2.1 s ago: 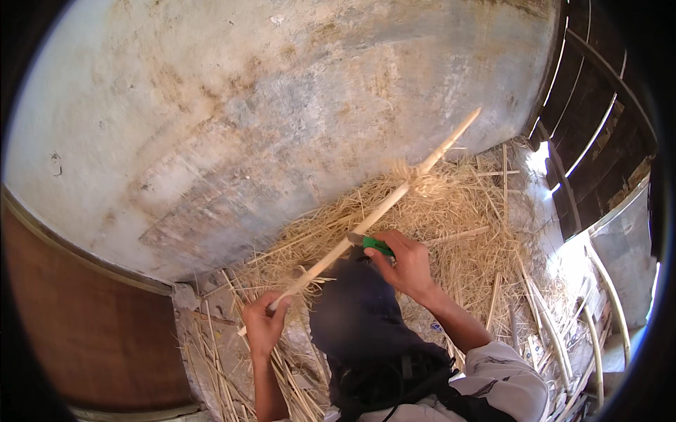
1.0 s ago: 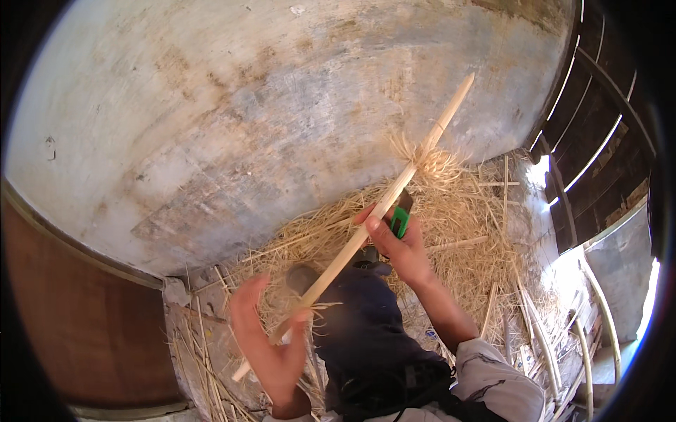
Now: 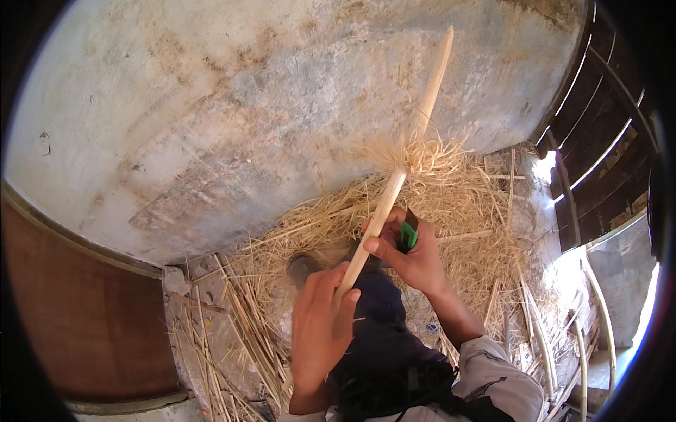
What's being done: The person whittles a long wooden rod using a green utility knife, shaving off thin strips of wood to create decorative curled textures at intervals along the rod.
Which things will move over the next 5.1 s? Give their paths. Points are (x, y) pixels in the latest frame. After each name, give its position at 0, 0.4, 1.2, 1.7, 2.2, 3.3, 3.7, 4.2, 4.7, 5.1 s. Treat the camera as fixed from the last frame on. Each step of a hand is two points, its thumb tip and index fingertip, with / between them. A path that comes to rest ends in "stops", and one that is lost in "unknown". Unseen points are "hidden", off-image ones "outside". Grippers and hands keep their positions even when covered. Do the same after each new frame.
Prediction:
green utility knife: (408, 233) (423, 216) (384, 271) (389, 260) (431, 202) (400, 242) (397, 242) (394, 257) (385, 268) (416, 229)
left hand: (356, 286)/(345, 267) (358, 299)/(352, 291) (355, 291)/(356, 288) (353, 292)/(356, 291) (350, 311)/(353, 312) (352, 311)/(352, 309) (347, 313)/(349, 312) (352, 311)/(347, 309) (350, 311)/(346, 309) (352, 320)/(349, 320)
right hand: (366, 244)/(367, 225) (379, 229)/(377, 212) (374, 282)/(383, 259) (377, 272)/(388, 248) (415, 206)/(424, 195) (390, 245)/(404, 231) (380, 252)/(390, 235) (382, 263)/(393, 244) (376, 278)/(386, 259) (397, 241)/(410, 224)

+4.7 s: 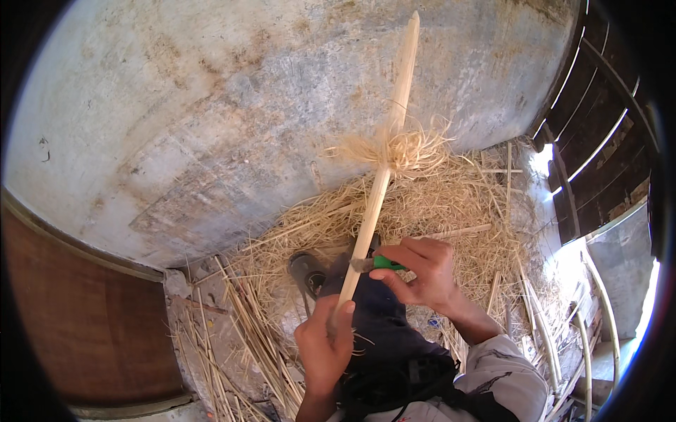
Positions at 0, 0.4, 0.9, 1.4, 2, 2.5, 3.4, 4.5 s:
long wooden rod with curled shavings: (373, 209) (385, 217) (376, 216) (383, 222) (379, 216) (381, 221) (379, 222) (399, 215)
green utility knife: (381, 262) (411, 222) (402, 234) (422, 207) (401, 226) (418, 207) (408, 223) (438, 197)
left hand: (349, 305)/(345, 304) (351, 314)/(348, 315) (347, 318)/(346, 318) (349, 322)/(350, 320) (344, 320)/(350, 326) (344, 326)/(348, 330) (293, 331)/(280, 299) (379, 296)/(393, 289)
right hand: (373, 271)/(382, 252) (393, 234)/(405, 217) (391, 239)/(400, 224) (402, 212)/(412, 202) (385, 237)/(395, 217) (399, 216)/(399, 201) (369, 235)/(359, 229) (399, 204)/(390, 195)

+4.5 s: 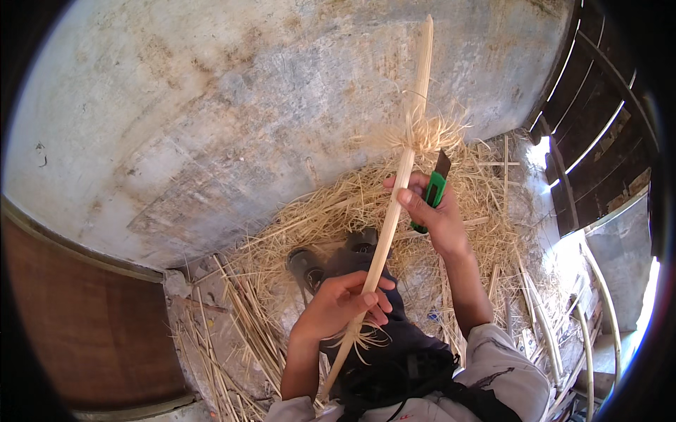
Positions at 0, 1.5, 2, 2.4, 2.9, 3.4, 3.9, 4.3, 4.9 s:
long wooden rod with curled shavings: (394, 209) (395, 204) (405, 197) (386, 197) (370, 194) (372, 193) (377, 196) stops
green utility knife: (433, 190) (434, 189) (452, 170) (435, 190) (386, 269) (388, 266) (398, 250) (398, 245) (400, 226)
left hand: (375, 291)/(390, 283) (381, 315)/(387, 296) (386, 312)/(386, 303) (386, 290)/(374, 286) (371, 286)/(365, 282) (372, 285)/(365, 282) (371, 288)/(367, 286) stops
right hand: (394, 198)/(385, 189) (395, 199)/(390, 177) (408, 173)/(400, 150) (426, 186)/(403, 176) (379, 284)/(387, 262) (379, 281)/(389, 261) (384, 266)/(395, 246) (387, 255)/(398, 236) (390, 237)/(397, 221)

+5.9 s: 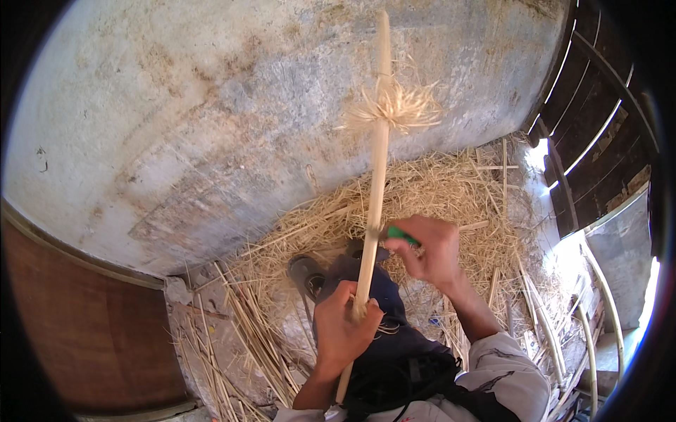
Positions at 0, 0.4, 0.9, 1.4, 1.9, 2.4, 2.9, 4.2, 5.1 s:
green utility knife: (397, 233) (403, 203) (386, 280) (385, 285) (383, 279) (392, 267) (390, 270) (404, 217) (392, 242)
right hand: (388, 236)/(395, 222) (391, 210)/(396, 201) (378, 292)/(383, 275) (376, 297)/(384, 280) (375, 287)/(384, 271) (383, 278)/(392, 262) (382, 281)/(391, 266) (393, 226)/(397, 217) (383, 251)/(392, 237)

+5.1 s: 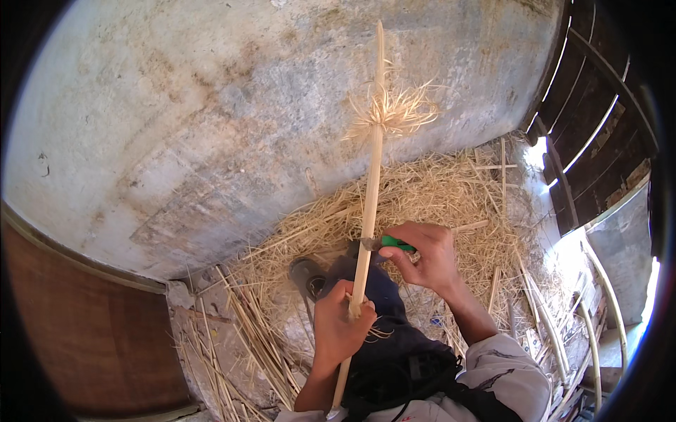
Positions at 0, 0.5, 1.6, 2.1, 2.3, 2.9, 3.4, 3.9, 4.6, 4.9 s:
long wooden rod with curled shavings: (371, 205) (386, 207) (385, 212) (384, 214) (373, 214) (375, 215) (385, 220) (382, 216) (391, 222) (377, 216)
green utility knife: (390, 242) (410, 183) (424, 221) (408, 213) (423, 192) (403, 214) (424, 189) (403, 218) (426, 189) (394, 234)
left hand: (369, 302)/(367, 299) (378, 306)/(370, 302) (380, 279)/(385, 274) (368, 280)/(381, 287) (363, 280)/(375, 287) (373, 281)/(380, 286) (376, 289)/(378, 299) (378, 291)/(379, 296) (383, 296)/(381, 301) (372, 288)/(375, 296)
right hand: (381, 251)/(390, 237) (403, 189)/(401, 190) (400, 227)/(397, 220) (398, 217)/(400, 205) (411, 197)/(414, 194) (395, 226)/(397, 206) (406, 199)/(410, 186) (392, 231)/(397, 212) (406, 198)/(414, 192) (385, 245)/(389, 227)

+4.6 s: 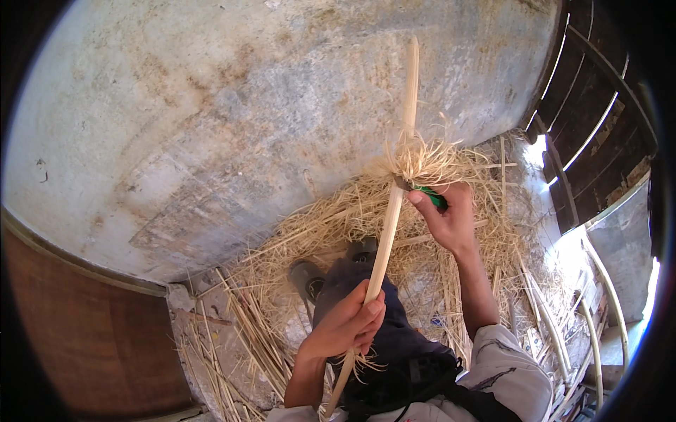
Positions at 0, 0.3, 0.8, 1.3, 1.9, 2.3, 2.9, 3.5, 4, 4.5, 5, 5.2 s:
long wooden rod with curled shavings: (389, 226) (375, 220) (380, 227) (381, 226) (385, 225) (374, 223) (394, 219) (372, 210) (372, 209) (381, 223) (366, 216) (367, 213)
green utility knife: (425, 192) (392, 238) (403, 222) (408, 199) (414, 196) (403, 233) (426, 216) (388, 271) (390, 270) (409, 228) (386, 276) (385, 274)
left hand: (381, 300)/(380, 305) (370, 293)/(373, 300) (372, 296)/(370, 306) (377, 298)/(373, 304) (375, 298)/(376, 304) (371, 291)/(376, 299) (371, 311)/(378, 300) (368, 299)/(371, 290) (369, 300)/(370, 291) (374, 309)/(372, 301) (366, 301)/(368, 294) (365, 303)/(367, 296)
right hand: (405, 201)/(412, 194) (383, 249)/(388, 230) (387, 237)/(395, 219) (394, 209)/(400, 194) (418, 198)/(399, 200) (387, 238)/(380, 227) (396, 220)/(385, 215) (381, 286)/(386, 265) (383, 283)/(389, 263) (397, 239)/(402, 224) (380, 290)/(382, 268) (381, 285)/(384, 264)

